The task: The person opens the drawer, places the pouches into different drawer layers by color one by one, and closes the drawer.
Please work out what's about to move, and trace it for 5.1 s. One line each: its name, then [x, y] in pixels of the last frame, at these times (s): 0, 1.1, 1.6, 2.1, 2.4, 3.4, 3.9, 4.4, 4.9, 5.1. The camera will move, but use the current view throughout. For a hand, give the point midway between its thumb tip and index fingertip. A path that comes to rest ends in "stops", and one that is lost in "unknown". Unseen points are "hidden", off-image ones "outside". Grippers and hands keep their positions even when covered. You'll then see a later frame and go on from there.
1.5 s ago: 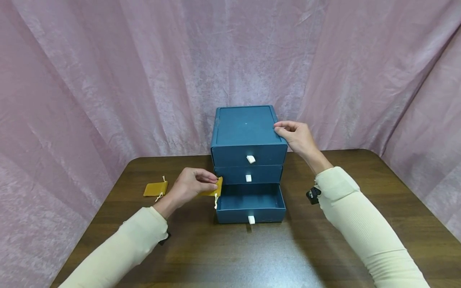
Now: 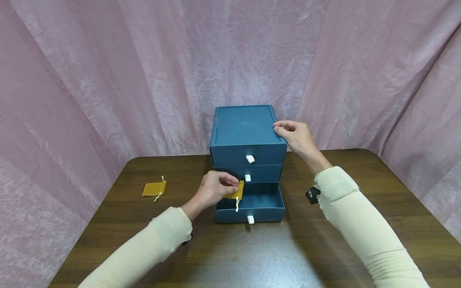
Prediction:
yellow drawstring pouch: [235, 190] [235, 203] stops
left hand: [236, 187] [227, 189] [207, 181] [192, 175] [187, 174] [166, 178] [163, 182] [160, 185] [159, 189] [159, 190]

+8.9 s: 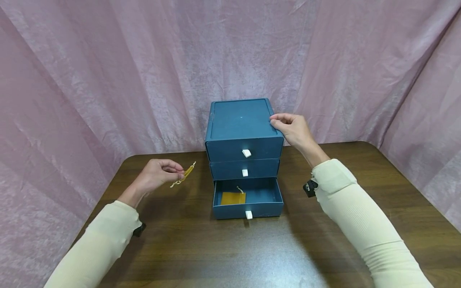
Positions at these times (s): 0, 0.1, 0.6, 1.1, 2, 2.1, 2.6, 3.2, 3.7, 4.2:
yellow drawstring pouch: [185, 174] [187, 174] [194, 177] [200, 178] [211, 179] [213, 179] [219, 179] [230, 183] [235, 186] [236, 187]
left hand: [182, 174] [183, 174] [189, 178] [195, 180] [208, 180] [209, 180] [216, 180] [226, 182] [231, 185] [233, 186]

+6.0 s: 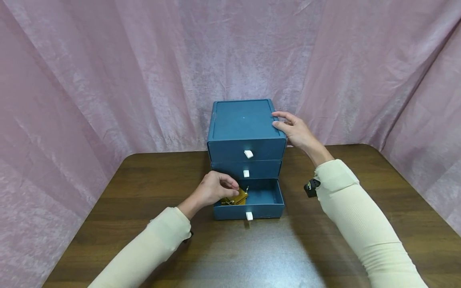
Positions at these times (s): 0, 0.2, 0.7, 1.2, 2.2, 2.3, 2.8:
left hand: [236, 192] [237, 193] [245, 201] [248, 215] stops

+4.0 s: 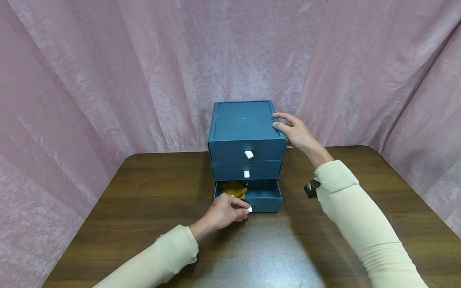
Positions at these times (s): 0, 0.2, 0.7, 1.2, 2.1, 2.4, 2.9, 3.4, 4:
blue drawer with white pull tab: [249, 195] [248, 194] [249, 193] [248, 191] [248, 190] [248, 189] stops
left hand: [247, 212] [247, 211] [247, 208] [247, 205] [247, 199] [246, 198] [246, 195] stops

